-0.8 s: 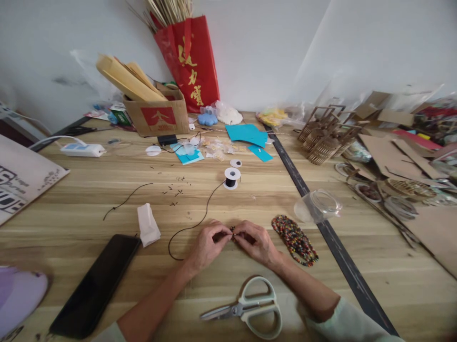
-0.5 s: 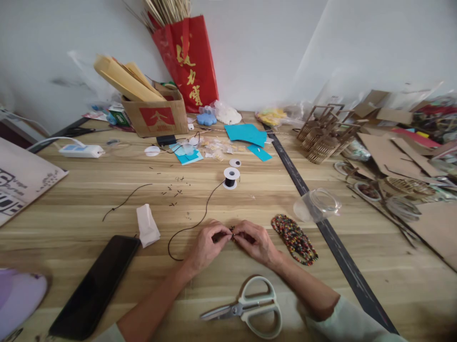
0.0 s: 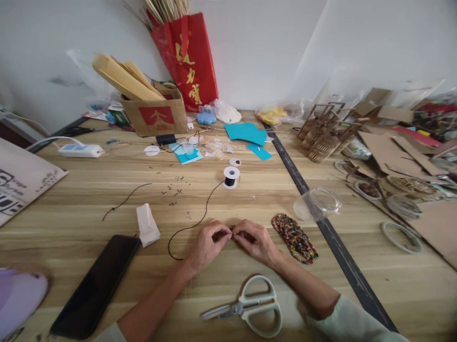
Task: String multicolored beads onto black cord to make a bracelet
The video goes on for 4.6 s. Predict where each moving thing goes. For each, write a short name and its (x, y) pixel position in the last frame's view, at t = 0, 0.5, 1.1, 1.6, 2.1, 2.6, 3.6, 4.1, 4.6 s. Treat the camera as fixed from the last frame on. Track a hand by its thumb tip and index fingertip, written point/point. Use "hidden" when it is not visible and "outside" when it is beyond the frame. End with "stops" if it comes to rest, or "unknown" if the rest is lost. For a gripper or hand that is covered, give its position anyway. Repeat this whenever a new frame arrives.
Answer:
left hand: (228, 234)/(231, 238) (228, 234)/(231, 238) (229, 235)/(231, 238) (229, 235)/(233, 237) (229, 235)/(230, 238) (228, 236)/(230, 237) (227, 232)/(232, 235) (230, 236)/(232, 238) (225, 227)/(224, 229)

